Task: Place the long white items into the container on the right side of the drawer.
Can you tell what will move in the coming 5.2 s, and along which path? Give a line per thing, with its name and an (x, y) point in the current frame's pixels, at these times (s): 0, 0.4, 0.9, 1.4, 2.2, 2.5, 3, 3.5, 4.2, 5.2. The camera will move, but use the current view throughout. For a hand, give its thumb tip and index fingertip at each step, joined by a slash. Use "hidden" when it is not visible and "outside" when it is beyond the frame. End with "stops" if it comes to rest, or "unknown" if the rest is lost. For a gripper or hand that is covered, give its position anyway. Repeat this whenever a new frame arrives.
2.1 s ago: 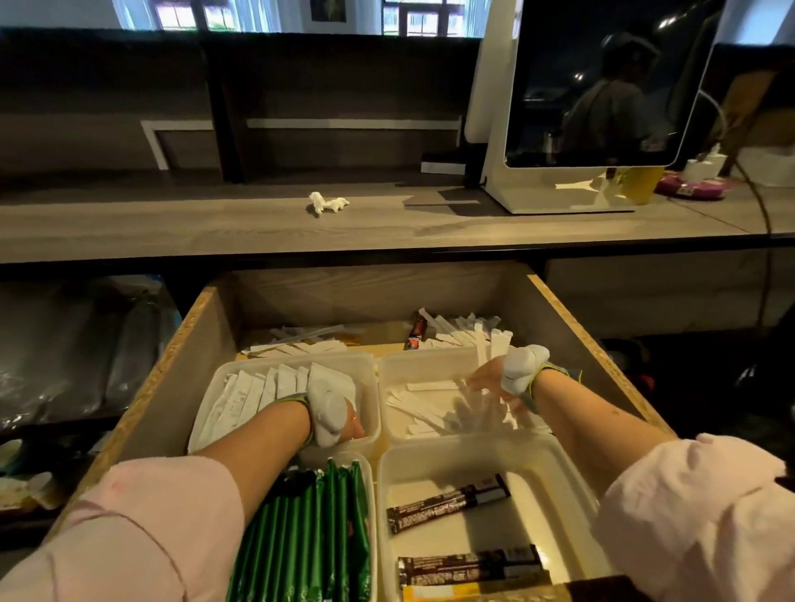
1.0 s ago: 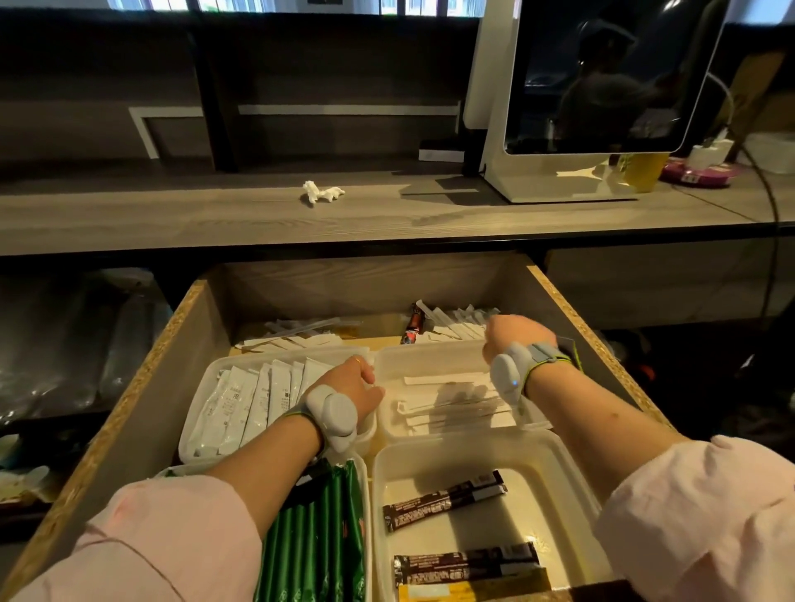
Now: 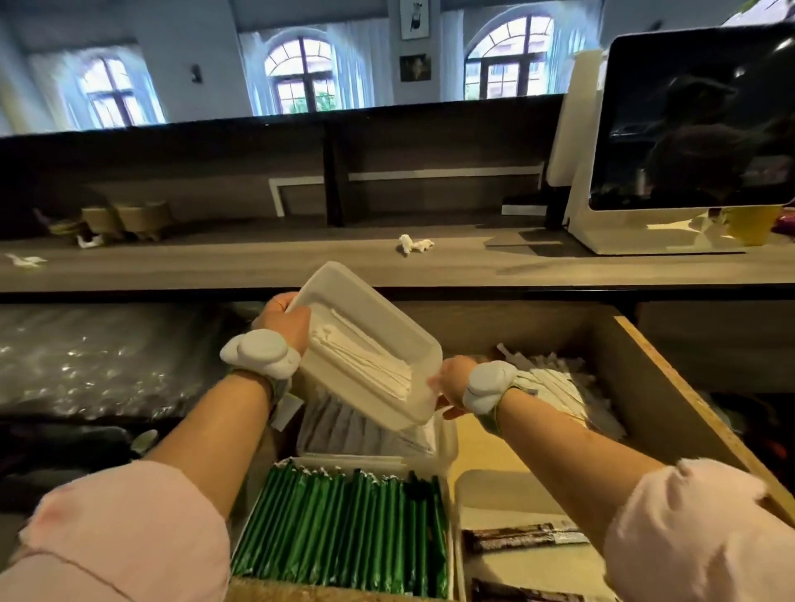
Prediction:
translucent white plastic tub: (363, 346) (346, 379) (363, 377) (336, 370) stops
bunch of paper-wrapped straws: (553, 389) (553, 389) (553, 389) (553, 389) (531, 379) (526, 380) (515, 389) (515, 404) (527, 375) (510, 381)
left hand: (307, 302)/(310, 294) (282, 347)/(264, 327) (351, 313)/(349, 282) (418, 330)/(414, 309) (471, 372)/(475, 365) (469, 372)/(476, 365) (468, 372)/(477, 369) (469, 377)/(478, 372) (485, 379)/(480, 355) (490, 371)/(479, 348)
right hand: (433, 383)/(427, 390) (411, 412)/(423, 412) (454, 391)/(454, 397) (452, 382)/(456, 392) (504, 415)/(506, 390) (506, 417)/(507, 397) (500, 429)/(500, 391) (515, 430)/(511, 416) (505, 367)/(504, 371) (483, 382)/(481, 384)

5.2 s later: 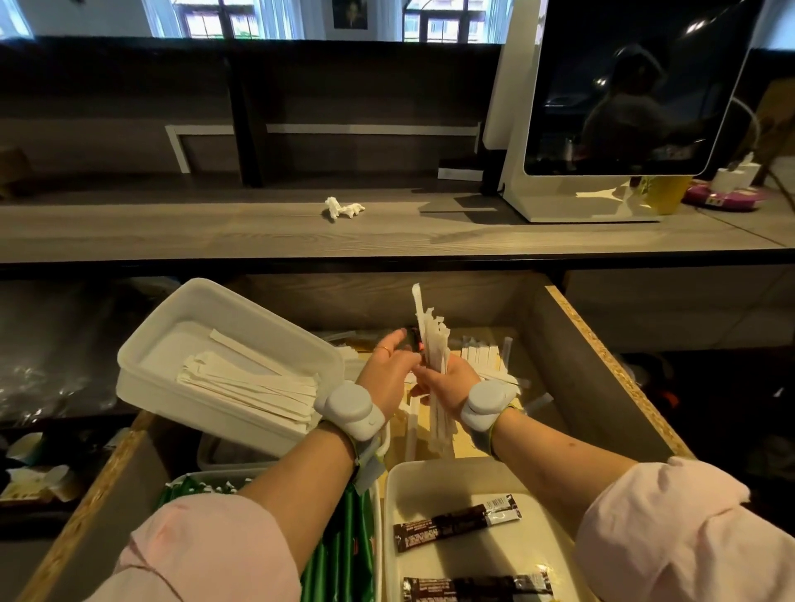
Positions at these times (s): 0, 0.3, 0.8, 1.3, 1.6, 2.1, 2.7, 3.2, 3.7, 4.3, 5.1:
bunch of paper-wrapped straws: (436, 366) (407, 379) (430, 402) (387, 371) (320, 336) (272, 383) (239, 365) stops
small bunch of paper-wrapped straws: (487, 370) (487, 370) (487, 370) (487, 370) (487, 370) (487, 370) (455, 382) (436, 358) (443, 349) (447, 355) (369, 400)
red and black coffee sachet: (416, 355) (416, 355) (416, 355) (416, 355) (416, 355) (416, 355) (416, 355) (416, 355) (435, 347) (446, 337) (365, 382)
left hand: (417, 352)/(406, 325) (432, 362)/(422, 355) (456, 419)/(435, 404) (388, 316)/(404, 350) (326, 279)/(335, 302) (240, 271)/(236, 250) (349, 324)/(354, 311) (367, 336)/(375, 329) (372, 339)/(382, 334) (407, 347)/(403, 336) (369, 343)/(384, 356)
right hand: (411, 362)/(409, 363) (392, 400)/(386, 373) (397, 325)/(379, 314) (432, 328)/(414, 348) (333, 390)/(332, 350) (275, 365)/(286, 351) (446, 357)/(454, 348) (415, 374)/(428, 362) (449, 359)/(458, 350) (438, 352)/(437, 356) (363, 349)/(366, 348)

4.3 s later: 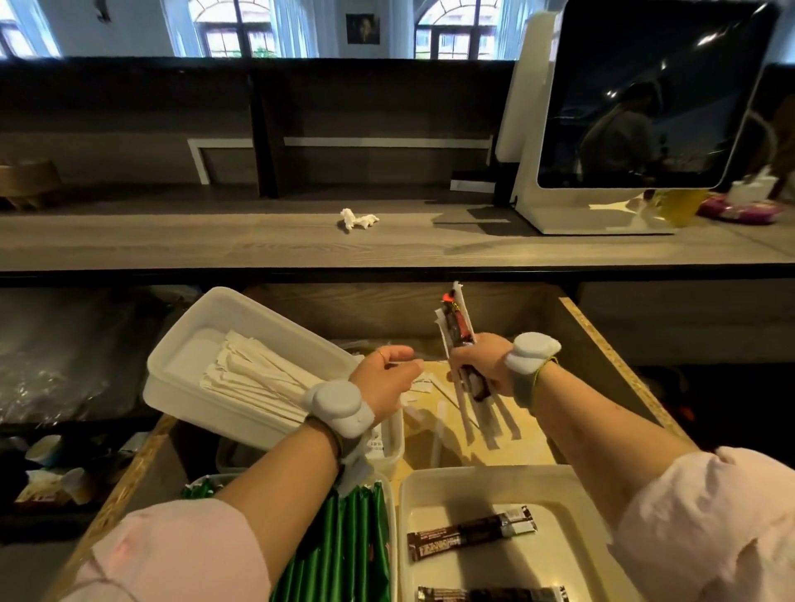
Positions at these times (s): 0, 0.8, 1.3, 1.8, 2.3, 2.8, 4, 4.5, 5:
small bunch of paper-wrapped straws: (466, 366) (397, 405) (405, 423) (403, 427) (389, 417) (371, 410) (379, 402) (374, 399) (357, 383)
red and black coffee sachet: (463, 348) (384, 391) (393, 389) (408, 379) (445, 398) (477, 567) stops
a few paper-wrapped straws: hidden hidden hidden hidden (491, 443) (491, 443) (442, 399) (454, 383) (384, 387)
left hand: (422, 357)/(418, 346) (384, 352)/(400, 366) (399, 358)/(410, 385) (396, 360)/(426, 376) (379, 364)/(390, 370) (358, 360)/(359, 365) (373, 351)/(376, 361) (370, 350)/(373, 361) (361, 327)/(374, 346)
right hand: (451, 362)/(450, 367) (379, 358)/(382, 358) (383, 396)/(398, 398) (402, 380)/(403, 385) (442, 418)/(444, 406) (475, 496)/(465, 485) (448, 426)/(460, 423) (449, 402)/(451, 406) (364, 347)/(363, 359)

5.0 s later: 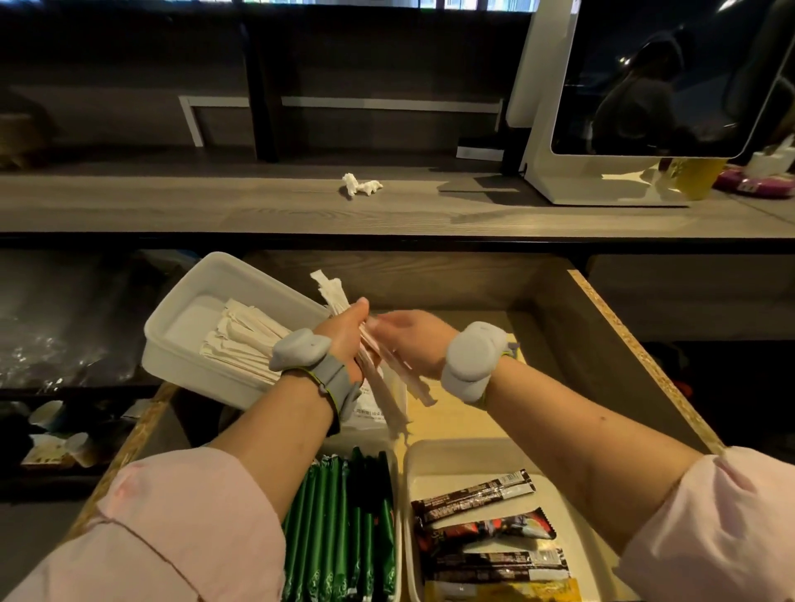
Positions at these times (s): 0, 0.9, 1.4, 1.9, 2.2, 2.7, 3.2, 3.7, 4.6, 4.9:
small bunch of paper-wrapped straws: (364, 351) (400, 332) (333, 281) (283, 344) (266, 337) stops
a few paper-wrapped straws: (391, 356) (406, 322) (328, 281) (276, 344) hidden hidden hidden hidden hidden hidden
loose bunch of wrapped straws: (415, 361) (415, 361) (415, 361) (415, 361) (415, 361) (415, 361) (382, 334) (445, 357) (488, 356) (495, 357)
yellow coffee sachet: hidden hidden hidden hidden hidden hidden hidden (420, 352) (473, 340) (483, 337)
left hand: (366, 295)/(379, 316) (435, 336)/(413, 352) (345, 249)/(362, 289) (246, 219)/(208, 200) (292, 251)/(291, 241) (352, 289)/(354, 285) (325, 290)/(334, 280) (358, 298)/(369, 292) (448, 332)/(462, 334) (448, 330)/(460, 335)
right hand: (371, 316)/(368, 328) (418, 200)/(405, 191) (373, 288)/(366, 278) (304, 358)/(307, 358) (309, 343)/(312, 324) (395, 357)/(384, 318) (344, 337)/(345, 330) (442, 361)/(437, 348) (483, 361)/(485, 356) (486, 363)/(494, 362)

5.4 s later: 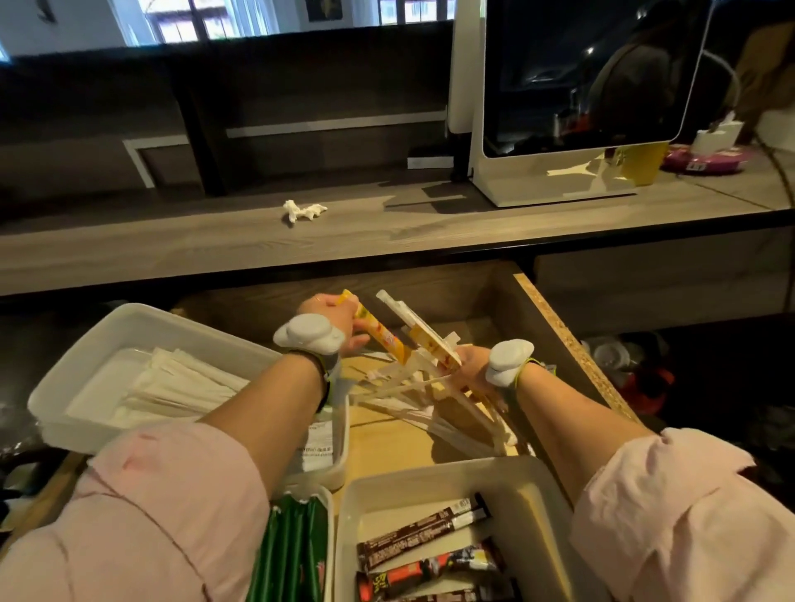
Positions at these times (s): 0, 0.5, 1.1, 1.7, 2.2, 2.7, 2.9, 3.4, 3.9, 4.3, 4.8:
loose bunch of wrapped straws: (435, 385) (445, 403) (442, 401) (444, 407) (442, 403) (434, 406) (424, 403) (393, 391) (399, 394) (413, 343) (386, 359)
yellow coffee sachet: (376, 328) (448, 557) outside outside outside outside outside outside hidden hidden hidden
yellow coffee sachet: (437, 354) (438, 364) (446, 385) (432, 466) (440, 592) (437, 584) stops
left hand: (354, 297)/(360, 303) (399, 494)/(408, 501) (405, 351)/(411, 363) (377, 409)/(376, 418) (427, 572)/(429, 532) (396, 410)/(405, 414) (397, 425)/(392, 425) (389, 365)/(386, 374) (389, 370)/(388, 375) (389, 340)/(382, 342) (407, 354)/(410, 342)
right hand: (450, 381)/(445, 383) (464, 387)/(455, 389) (444, 406)/(444, 405) (465, 406)/(455, 398) (466, 401)/(457, 397) (420, 377)/(434, 342) (418, 376)/(437, 362) (397, 404)/(401, 372) (416, 404)/(419, 407) (404, 346)/(400, 341) (384, 386)/(373, 363)

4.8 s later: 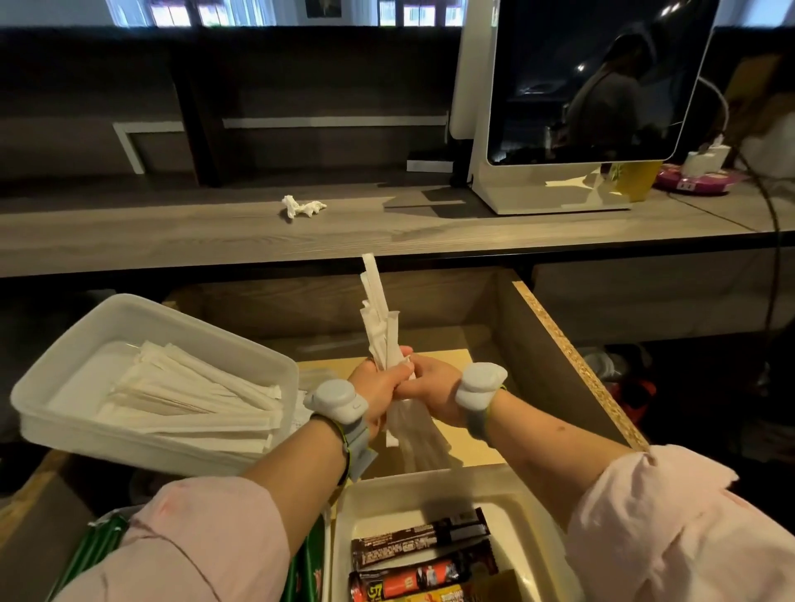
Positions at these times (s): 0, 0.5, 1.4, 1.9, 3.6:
loose bunch of wrapped straws: (393, 366) (403, 387) (388, 405) (290, 327) (185, 386)
left hand: (409, 361)/(412, 349) (429, 397)/(424, 384) (404, 374)/(407, 380) (294, 255)/(295, 307) (361, 363)/(373, 364)
right hand: (385, 394)/(374, 369) (419, 334)/(404, 382) (404, 313)/(397, 312) (331, 332)/(320, 338) unknown

